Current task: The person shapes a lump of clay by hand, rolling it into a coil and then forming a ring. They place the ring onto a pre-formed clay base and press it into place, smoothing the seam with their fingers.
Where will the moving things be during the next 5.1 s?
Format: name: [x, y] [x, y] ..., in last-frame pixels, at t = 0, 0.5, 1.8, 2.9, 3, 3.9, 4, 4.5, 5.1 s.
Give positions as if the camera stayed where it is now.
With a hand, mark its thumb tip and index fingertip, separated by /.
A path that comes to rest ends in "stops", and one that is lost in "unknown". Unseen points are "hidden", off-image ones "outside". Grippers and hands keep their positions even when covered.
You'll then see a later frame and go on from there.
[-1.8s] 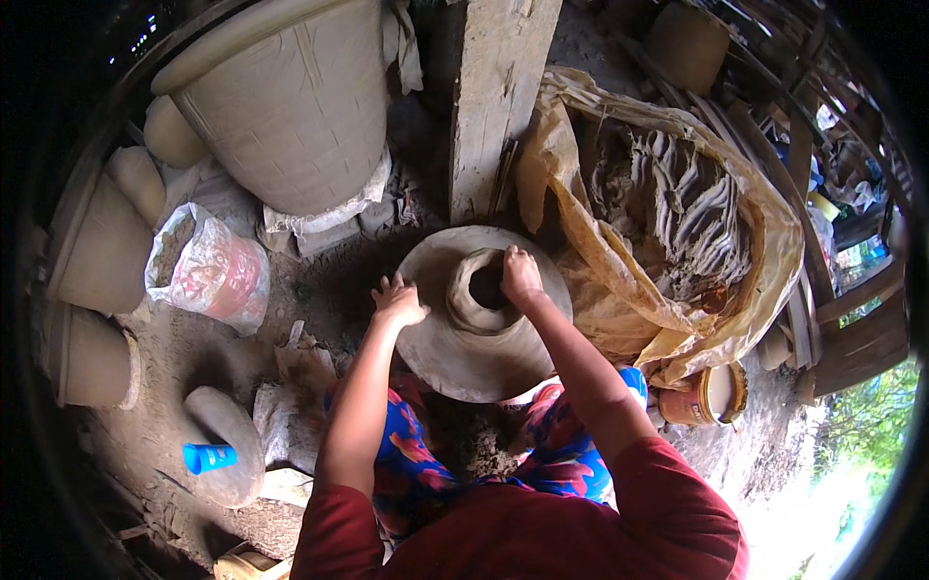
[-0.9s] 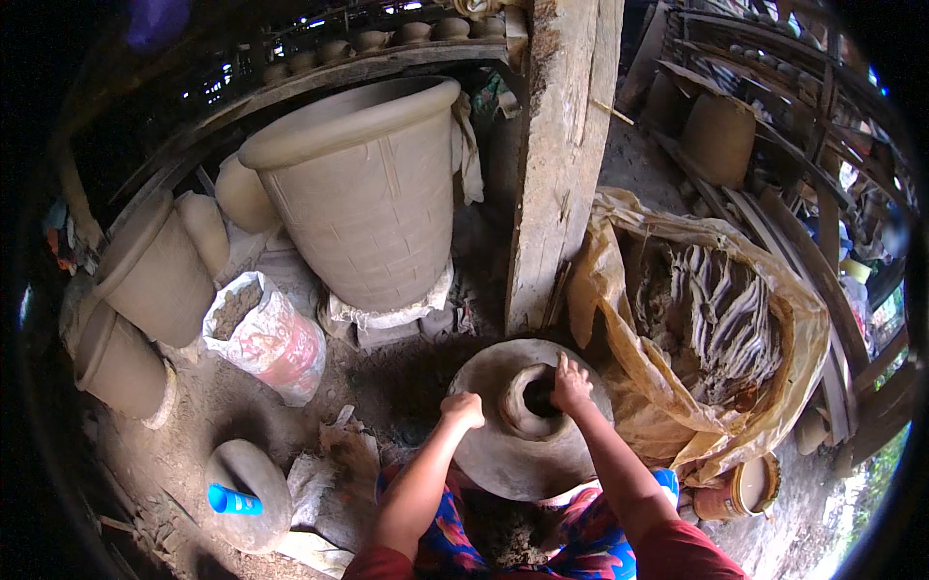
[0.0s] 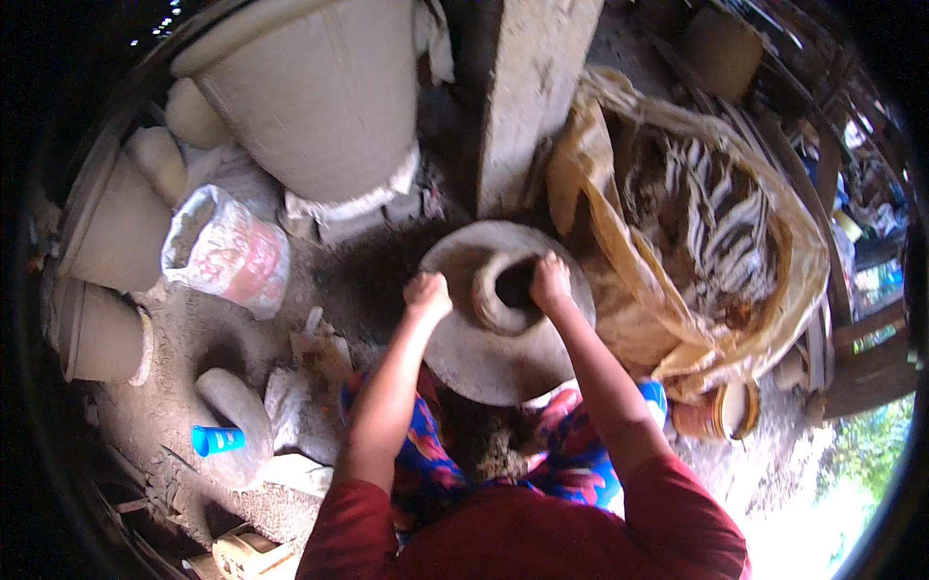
left hand: [440, 301]/[433, 290] [441, 309]/[436, 299] [500, 263]/[515, 226] [519, 251]/[525, 242] [516, 252]/[516, 249] [516, 252]/[512, 252] [509, 249]/[506, 249] [509, 246]/[510, 242] [522, 242]/[522, 238]
right hand: [542, 278]/[541, 264] [535, 271]/[537, 257] [522, 268]/[525, 259] [524, 270]/[527, 252] [521, 271]/[520, 256] [522, 266]/[523, 258] [519, 262]/[518, 255] [519, 259]/[518, 246] [526, 269]/[530, 257]

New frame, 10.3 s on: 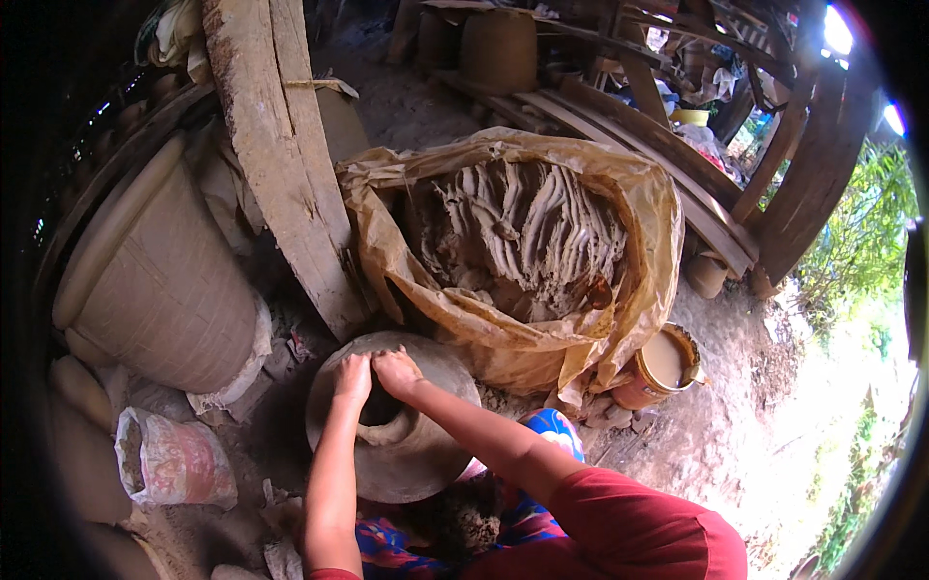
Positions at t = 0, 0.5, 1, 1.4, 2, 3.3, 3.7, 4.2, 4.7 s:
left hand: [368, 360]/[368, 354] [363, 365]/[370, 347] [340, 444]/[308, 452] [370, 454]/[332, 461] [333, 400]/[325, 380] unknown
right hand: [378, 366]/[374, 358] [383, 369]/[383, 367] [391, 354]/[386, 343] [372, 345]/[369, 315] [364, 402]/[362, 397] [371, 391]/[368, 393] [371, 398]/[371, 394] [367, 399]/[367, 400] [365, 392]/[367, 392]

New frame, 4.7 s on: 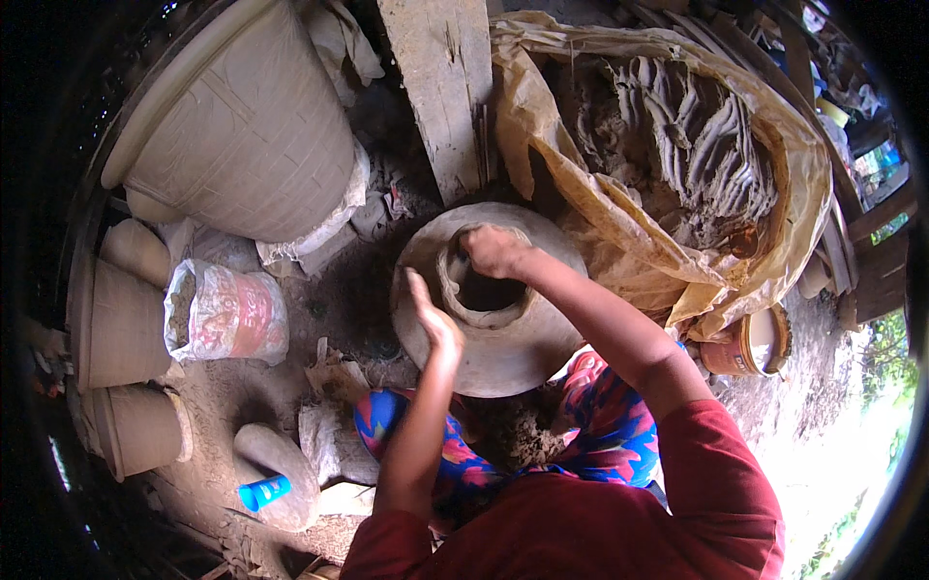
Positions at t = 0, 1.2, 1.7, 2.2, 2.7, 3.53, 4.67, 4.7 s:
left hand: [418, 274]/[414, 261] [420, 268]/[418, 244] [418, 266]/[412, 246] [410, 264]/[406, 245] [408, 257]/[411, 237] [417, 279]/[421, 265] [402, 265]/[405, 250] [399, 262]/[404, 246]
right hand: [471, 264]/[471, 265] [463, 299]/[461, 296] [467, 306]/[465, 303] [469, 308]/[467, 305] [474, 309]/[466, 309] [454, 283]/[451, 277] [458, 304]/[449, 299] [463, 309]/[453, 306]

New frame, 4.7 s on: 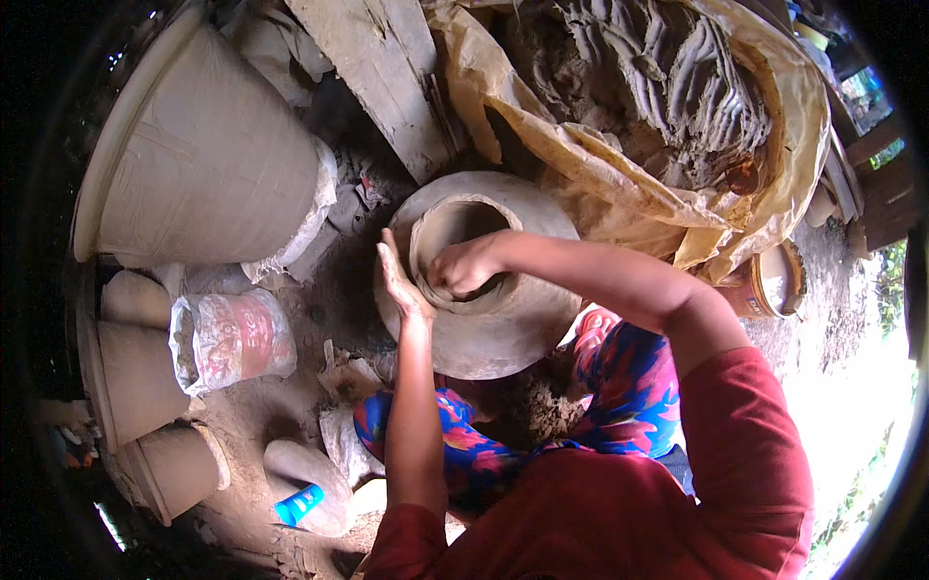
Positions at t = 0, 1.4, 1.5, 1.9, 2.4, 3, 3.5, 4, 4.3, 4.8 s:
round grey pottery wheel: [478, 275] [480, 277] [481, 278] [495, 286] [513, 285] stops
small wet clay pot: [466, 251] [462, 251] [462, 252] [469, 256] [479, 256] stops
left hand: [373, 257]/[378, 238] [382, 267]/[393, 250] [370, 264]/[377, 247] [368, 289]/[378, 292] [483, 207]/[480, 247] [496, 224]/[478, 255] [497, 223]/[480, 244] [501, 217]/[483, 231] [488, 219]/[492, 259] [490, 222]/[480, 247]
right hand: [450, 291]/[440, 289] [441, 284]/[438, 283] [454, 283]/[450, 285] [543, 325]/[511, 318] [496, 303]/[484, 301] [485, 321]/[478, 315] [494, 321]/[492, 312] [494, 320]/[493, 311] [489, 324]/[491, 321] [500, 325]/[499, 316]

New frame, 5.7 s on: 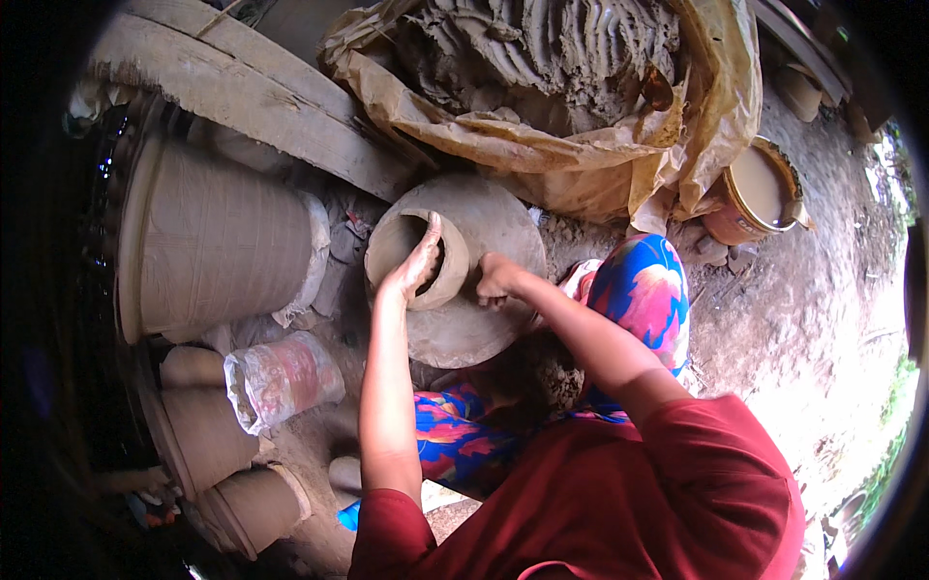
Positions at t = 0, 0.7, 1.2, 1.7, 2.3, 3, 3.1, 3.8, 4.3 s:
left hand: [430, 218]/[449, 245] [425, 223]/[462, 257] [421, 225]/[451, 253] [423, 222]/[453, 255] [426, 223]/[458, 261] [421, 219]/[444, 258] [421, 219]/[450, 254] [426, 226]/[447, 258] [303, 218]/[344, 209]
right hand: [472, 302]/[474, 300] [463, 307]/[464, 303] [473, 307]/[470, 299] [468, 302]/[474, 299] [465, 303]/[468, 299] [470, 304]/[474, 299] [469, 303]/[473, 298] [473, 309]/[474, 305] [493, 259]/[483, 244]

